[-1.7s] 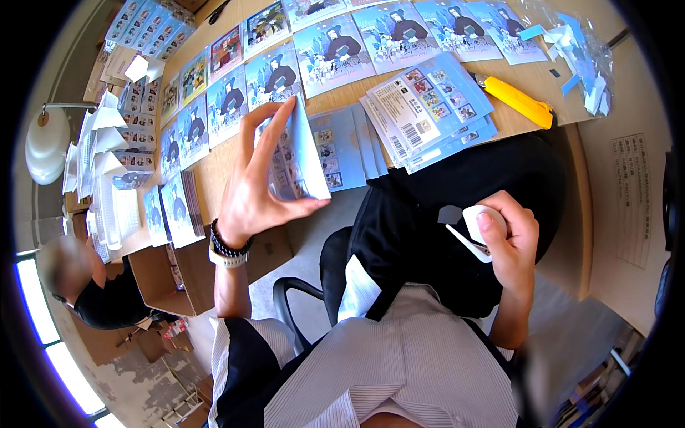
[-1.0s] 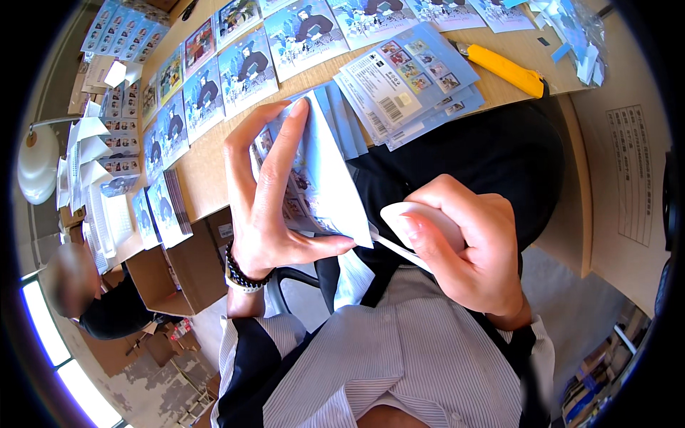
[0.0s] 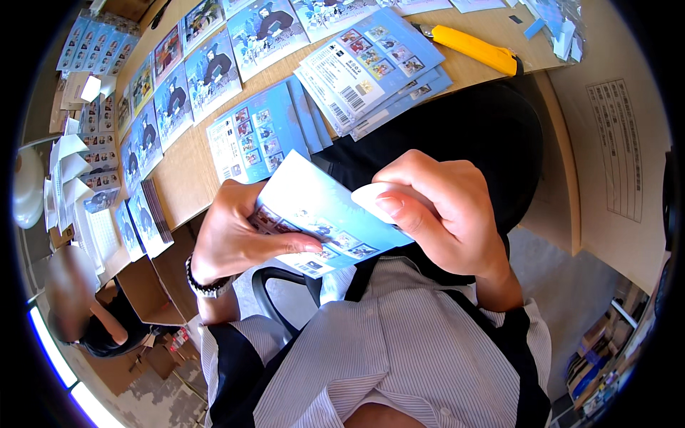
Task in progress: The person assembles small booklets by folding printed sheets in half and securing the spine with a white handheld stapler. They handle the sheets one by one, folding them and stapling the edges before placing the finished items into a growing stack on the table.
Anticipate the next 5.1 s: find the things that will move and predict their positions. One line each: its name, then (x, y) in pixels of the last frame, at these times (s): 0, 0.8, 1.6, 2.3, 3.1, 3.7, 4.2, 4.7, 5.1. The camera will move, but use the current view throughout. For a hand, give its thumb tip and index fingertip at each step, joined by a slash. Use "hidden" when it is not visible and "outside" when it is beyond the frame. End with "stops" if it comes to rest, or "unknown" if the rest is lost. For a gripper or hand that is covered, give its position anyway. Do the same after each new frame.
white letter opener: (377, 202) (356, 191) (435, 214) (497, 180) (374, 201) (366, 194) (374, 204) (346, 193) (346, 191)
blue printed card packet: (324, 219) (362, 250) (375, 255) (378, 69) stops
blue printed card packet: (257, 137) (257, 137) (257, 137) (257, 137) (271, 155) (300, 167) (317, 215) (344, 243) (358, 248)
left hand: (320, 256)/(310, 203) (363, 277)/(357, 248) (362, 273)/(361, 244) (343, 107)/(320, 30) (323, 209)/(268, 102) (349, 218)/(290, 111) (310, 247)/(310, 205) (346, 259)/(342, 233) (360, 266)/(350, 250)
right hand: (376, 204)/(378, 195) (353, 197)/(371, 191) (442, 202)/(434, 199) (501, 151)/(491, 167) (369, 188)/(373, 185) (362, 180)/(367, 178) (373, 203)/(374, 191) (353, 195)/(371, 187) (351, 196)/(371, 192)

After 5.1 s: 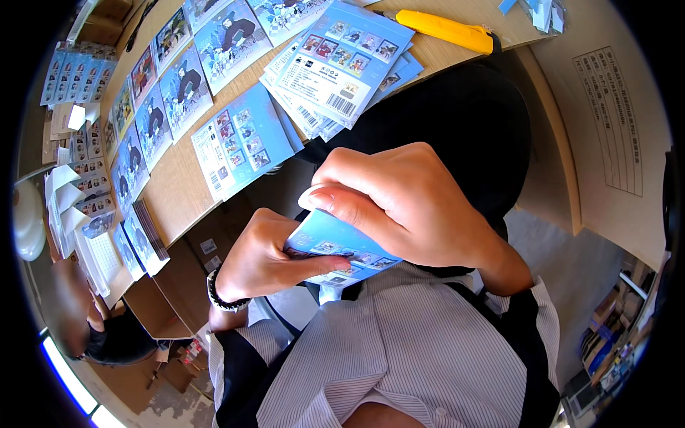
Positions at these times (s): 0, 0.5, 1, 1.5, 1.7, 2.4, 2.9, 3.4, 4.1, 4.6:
white letter opener: (312, 197) (326, 202) (518, 141) (477, 154) (440, 161) (352, 197) (333, 216) (341, 212) (335, 208) (329, 187)
blue printed card packet: (338, 251) (354, 256) (302, 185) (326, 64) stops
blue printed card packet: (242, 142) (242, 142) (242, 142) (242, 142) (242, 142) (217, 167) (232, 178) (234, 178) (253, 181) (277, 188)
left hand: (344, 269)/(333, 253) (348, 275)/(337, 258) (302, 204)/(292, 158) (312, 103)/(273, 30) (282, 175)/(251, 93) (269, 191)/(204, 105) (296, 225)/(251, 143) (303, 217)/(258, 141) (310, 222)/(274, 147) (326, 219)/(251, 141)
right hand: (318, 202)/(340, 195) (337, 200)/(344, 197) (521, 104)/(503, 122) (481, 122)/(470, 136) (442, 130)/(437, 142) (347, 182)/(351, 179) (326, 202)/(332, 198) (335, 199)/(343, 194) (337, 199)/(345, 191) (331, 170)/(340, 175)

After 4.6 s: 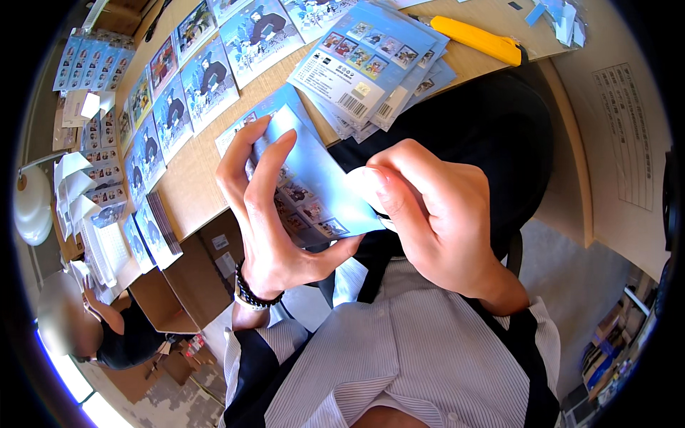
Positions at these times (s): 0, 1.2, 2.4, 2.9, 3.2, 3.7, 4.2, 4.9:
white letter opener: (367, 189) (356, 217) (354, 211) (436, 201) (518, 164) (447, 186) (387, 199) (372, 210)
blue printed card packet: (311, 187) (339, 251) (379, 257) (374, 247) (361, 74) (373, 64) stops
blue printed card packet: (267, 120) (267, 120) (267, 120) (267, 120) (267, 120) (267, 120) (267, 145) (257, 184)
left hand: (355, 221)/(290, 137) (348, 269)/(338, 240) (389, 273)/(379, 252) (368, 265)/(370, 234) (374, 76)/(324, 20) (314, 170)/(286, 91) (306, 172)/(269, 90) (330, 223)/(251, 124)
right hand: (371, 172)/(378, 178) (354, 224)/(376, 213) (348, 209)/(369, 203) (439, 178)/(434, 180) (531, 125)/(510, 152) (445, 153)/(441, 174) (384, 172)/(389, 183) (373, 181)/(380, 190)

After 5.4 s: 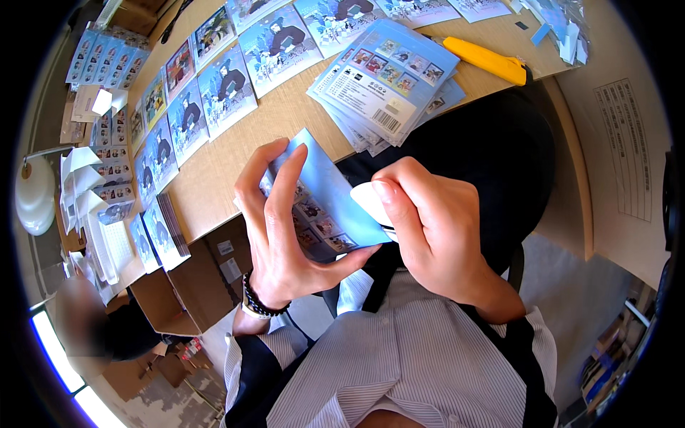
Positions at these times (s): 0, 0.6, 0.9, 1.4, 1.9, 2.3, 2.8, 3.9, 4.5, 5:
white letter opener: (372, 204) (387, 228) (350, 227) (353, 218) (555, 160) (518, 43) stops
blue printed card packet: (323, 203) (346, 254) (372, 269) (385, 269) (354, 222) (384, 82) (395, 78) hidden hidden hidden
stack of blue card packets: (386, 89) (386, 89) (386, 89) (386, 89) (386, 89) (386, 89) (386, 89) (303, 107) (287, 160) (303, 154)
blue printed card packet: hidden hidden hidden hidden hidden hidden hidden hidden (279, 157) (295, 150)
left hand: (372, 241)/(299, 146) (343, 273)/(340, 244) (371, 288)/(367, 265) (387, 284)/(385, 258) (355, 236)/(342, 189) (387, 78)/(359, 25) (421, 131)/(391, 51) (309, 156)/(284, 114) (277, 162)/(262, 136) (279, 156)/(248, 123)
right hand: (372, 188)/(385, 194) (387, 215)/(394, 218) (360, 224)/(378, 219) (360, 214)/(380, 210) (570, 122)/(551, 135) (520, 24)/(519, 29) (492, 72)/(491, 61) (382, 141)/(391, 71) (306, 179)/(318, 128) (326, 185)/(333, 150)

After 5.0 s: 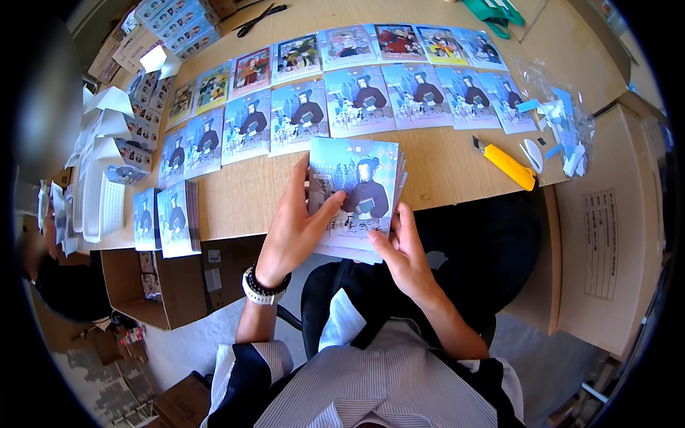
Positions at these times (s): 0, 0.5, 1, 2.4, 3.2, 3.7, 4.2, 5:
stack of blue card packets: (355, 200) (320, 196) (323, 185) stops
blue printed card packet: (353, 195) (323, 192) (337, 178) (405, 286) (330, 272) (274, 306) (301, 312) (366, 274)
left hand: (339, 196)/(316, 156) (320, 194)/(341, 140) (356, 219)/(351, 136) (420, 320)/(352, 233) (382, 299)/(294, 231) (337, 322)/(237, 276) (352, 322)/(256, 275) (406, 293)/(303, 228)
right hand: (371, 231)/(378, 205) (369, 231)/(370, 225) (373, 229)/(377, 203) (427, 301)/(441, 269) (354, 312)/(357, 256) (304, 343)/(282, 296) (323, 346)/(309, 301) (378, 309)/(378, 260)

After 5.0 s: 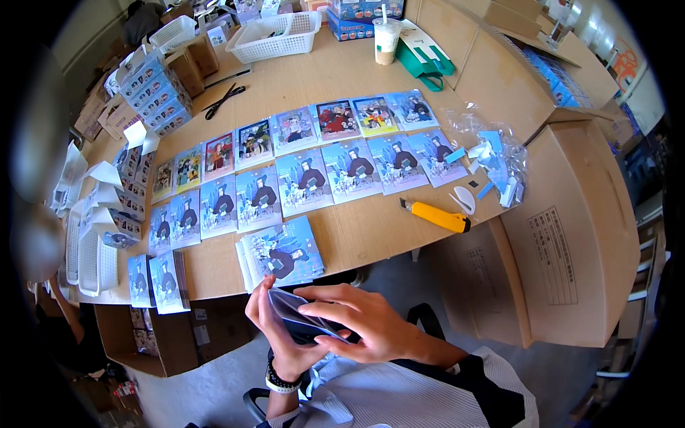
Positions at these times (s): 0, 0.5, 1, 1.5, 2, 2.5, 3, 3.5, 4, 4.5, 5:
blue printed card packet: (303, 317) (327, 301) (299, 297) (274, 290) (285, 275) (307, 182) (296, 184) stops
blue printed card packet: (285, 251) (285, 251) (285, 251) (285, 251) (285, 251) (285, 251) (286, 255) (262, 272) (269, 276) (281, 280) (270, 274)
left hand: (347, 331)/(260, 289) (372, 315)/(298, 277) (358, 316)/(271, 270) (340, 315)/(248, 268) (279, 284)/(269, 285) (312, 296)/(288, 251) (315, 285)/(287, 224) (313, 298)/(238, 241) (317, 309)/(235, 247) (261, 286)/(253, 277) (249, 277)/(244, 274)
right hand: (317, 340)/(304, 307) (337, 325)/(334, 285) (313, 323)/(303, 279) (296, 317)/(281, 263) (304, 290)/(302, 259) (311, 169)/(324, 150) (329, 208)/(327, 194) (286, 318)/(277, 262) (289, 309)/(278, 267) (302, 273)/(294, 267) (318, 263)/(308, 270)

